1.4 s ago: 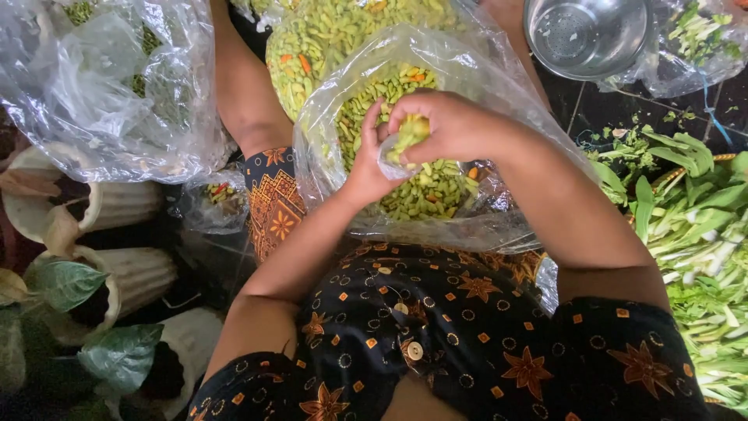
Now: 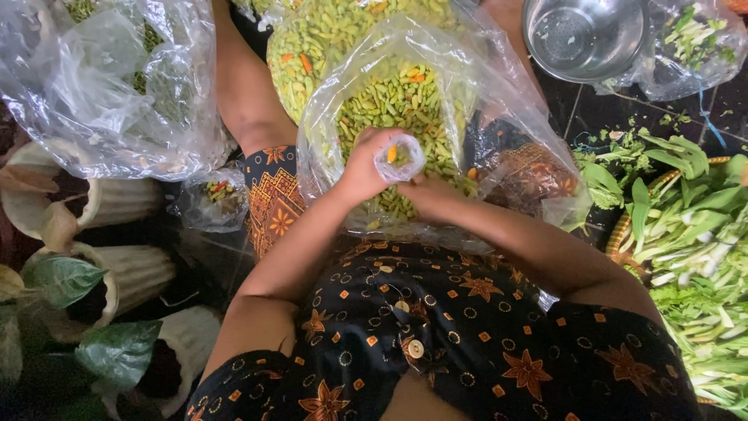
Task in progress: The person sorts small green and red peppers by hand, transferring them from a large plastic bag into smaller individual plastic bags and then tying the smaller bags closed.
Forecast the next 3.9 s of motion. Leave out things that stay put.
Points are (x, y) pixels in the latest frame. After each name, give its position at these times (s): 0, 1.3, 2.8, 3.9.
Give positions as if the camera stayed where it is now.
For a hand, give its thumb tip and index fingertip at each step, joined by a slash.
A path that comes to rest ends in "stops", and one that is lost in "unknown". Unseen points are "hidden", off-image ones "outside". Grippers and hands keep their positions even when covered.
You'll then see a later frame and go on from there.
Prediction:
small clear bag of peppers: (399, 157) (396, 154) (417, 173) (400, 160)
left hand: (413, 158)/(412, 142) (391, 165)/(368, 106) (397, 177)/(397, 170) (396, 151)/(398, 151)
right hand: (425, 200)/(397, 185) (413, 139)/(406, 132) (446, 180)/(442, 180) (396, 166)/(406, 161)

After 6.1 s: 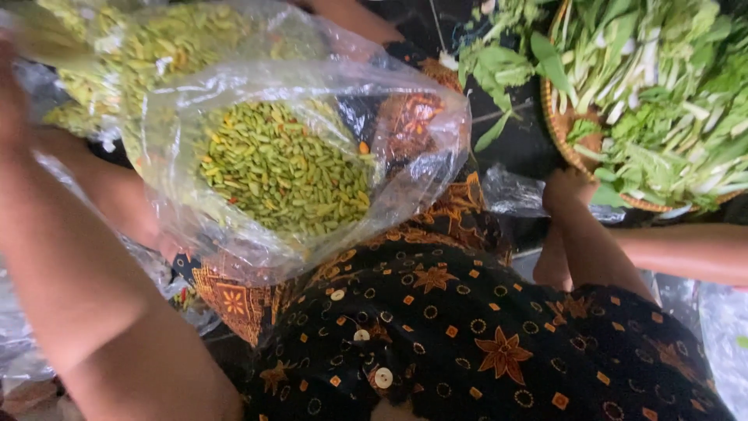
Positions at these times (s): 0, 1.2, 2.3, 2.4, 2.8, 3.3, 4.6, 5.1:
small clear bag of peppers: hidden (291, 169) (319, 188) (313, 197) (298, 191) (308, 183) (281, 228) (286, 194)
right hand: (553, 193)/(555, 179) (319, 185)/(312, 176) (333, 188)/(326, 188) (330, 196)/(324, 194) (315, 185)/(308, 177) (322, 194)/(322, 192) (303, 202)/(289, 188) (272, 188)/(253, 183)

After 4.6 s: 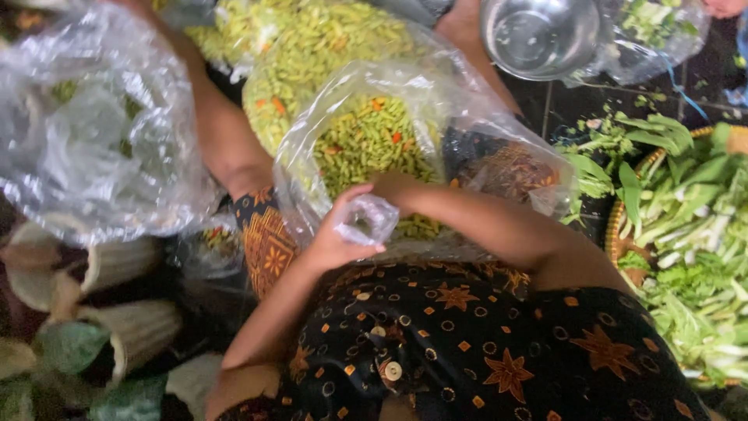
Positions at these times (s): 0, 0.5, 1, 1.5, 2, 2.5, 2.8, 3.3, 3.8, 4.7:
small clear bag of peppers: (367, 219) (383, 192) (376, 185) (367, 204) (402, 242) (358, 195) (364, 195) (368, 200) (357, 196) (374, 192)
handful of green peppers: hidden (400, 163) (376, 170) hidden hidden hidden hidden hidden hidden hidden
handful of green peppers: hidden hidden hidden hidden hidden hidden (409, 170) (365, 193) hidden hidden
left hand: (384, 249)/(368, 184) (396, 220)/(384, 174) (399, 207)/(379, 142) (385, 224)/(343, 150) (387, 254)/(419, 201) (380, 213)/(339, 147) (382, 210)/(342, 146) (389, 211)/(344, 142) (376, 212)/(320, 143) (385, 208)/(332, 139)
right hand: (373, 206)/(367, 188) (406, 182)/(389, 169) (385, 186)/(372, 178) (408, 203)/(399, 177) (397, 217)/(391, 191) (418, 226)/(394, 211) (415, 185)/(395, 174) (379, 196)/(358, 191) (393, 237)/(380, 191) (396, 185)/(374, 163)

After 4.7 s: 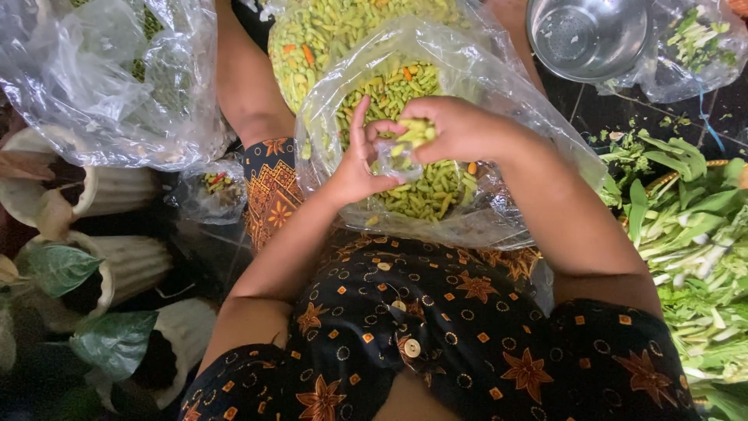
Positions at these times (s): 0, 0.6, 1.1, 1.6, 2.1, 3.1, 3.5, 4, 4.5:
small clear bag of peppers: (396, 158) (387, 155) (401, 150) (408, 151) (407, 156) (397, 162) (394, 164) (414, 184) (401, 179)
left hand: (403, 178)/(364, 94) (395, 175)/(349, 92) (383, 135)/(386, 126) (396, 149)/(396, 135) (384, 148)/(385, 131) (404, 185)/(413, 182) (382, 152)/(382, 145) (402, 169)/(407, 163) (395, 152)/(403, 149)
right hand: (423, 153)/(403, 127) (418, 141)/(405, 132) (415, 145)/(409, 129) (421, 144)/(413, 124) (428, 158)/(432, 125) (415, 186)/(395, 179) (439, 184)/(431, 190) (427, 161)/(424, 162) (399, 163)/(407, 152)

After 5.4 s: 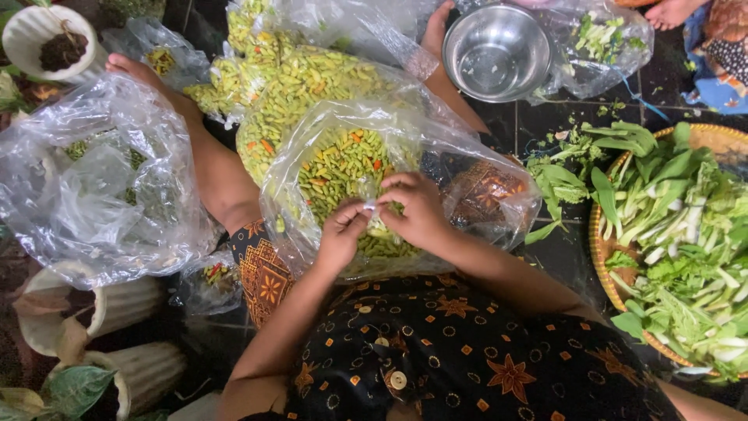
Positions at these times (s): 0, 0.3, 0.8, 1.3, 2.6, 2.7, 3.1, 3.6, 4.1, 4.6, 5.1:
small clear bag of peppers: (373, 218) (372, 219) (362, 253) (313, 73) hidden hidden hidden hidden hidden hidden hidden
clear plastic bag with leaf scraps: hidden hidden hidden hidden (342, 7) outside (426, 28) (529, 15) outside outside hidden
narrow empty plastic bag: hidden hidden hidden hidden hidden hidden outside (589, 64) (559, 173) (597, 126) (567, 144)
left hand: (369, 213)/(376, 212) (369, 211)/(375, 213) (363, 226)/(381, 221) (252, 193)/(248, 177) (258, 171)/(259, 167) (250, 160)/(252, 156) (370, 45)/(346, 4) outside outside outside (539, 156)/(564, 136)
right hand: (377, 204)/(380, 203) (377, 209)/(381, 209) (361, 216)/(364, 216) outside/(305, 6) outside outside (467, 12)/(468, 6) (598, 53)/(597, 50) (535, 201)/(530, 204) (566, 157)/(565, 156) (557, 212)/(562, 194)

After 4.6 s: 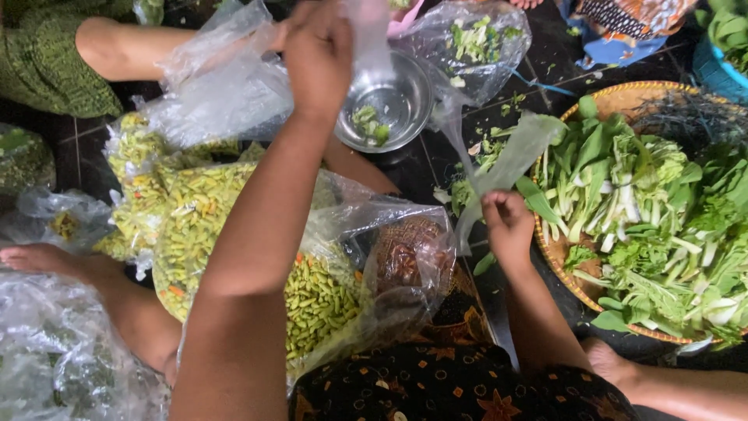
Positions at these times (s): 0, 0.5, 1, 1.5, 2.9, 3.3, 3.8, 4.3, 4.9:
narrow empty plastic bag: (497, 170) (487, 175) (451, 215) hidden hidden hidden hidden hidden hidden
bunch of empty translucent plastic bags: (224, 84) (224, 84) (224, 84) (224, 84) (467, 117) (520, 218) (518, 215) stops
long shiny clear plastic bag: hidden hidden hidden hidden (254, 103) (254, 103) (254, 103) (279, 87) (170, 152)
left hand: (345, 30)/(351, 3) (432, 258)/(449, 229) (144, 334)/(125, 326) (180, 348)/(170, 344) (185, 346)/(187, 343) (198, 340)/(190, 335) (182, 350)/(183, 345) (181, 347)/(181, 342) (131, 364)/(124, 349)
right hand: (484, 202)/(482, 203) (505, 243)/(504, 221) (390, 172)/(369, 129) (252, 145)/(205, 96) (423, 100)/(444, 88) (500, 225)/(547, 202) (299, 112)/(298, 106) (274, 125)/(272, 105) (231, 91)/(207, 82)

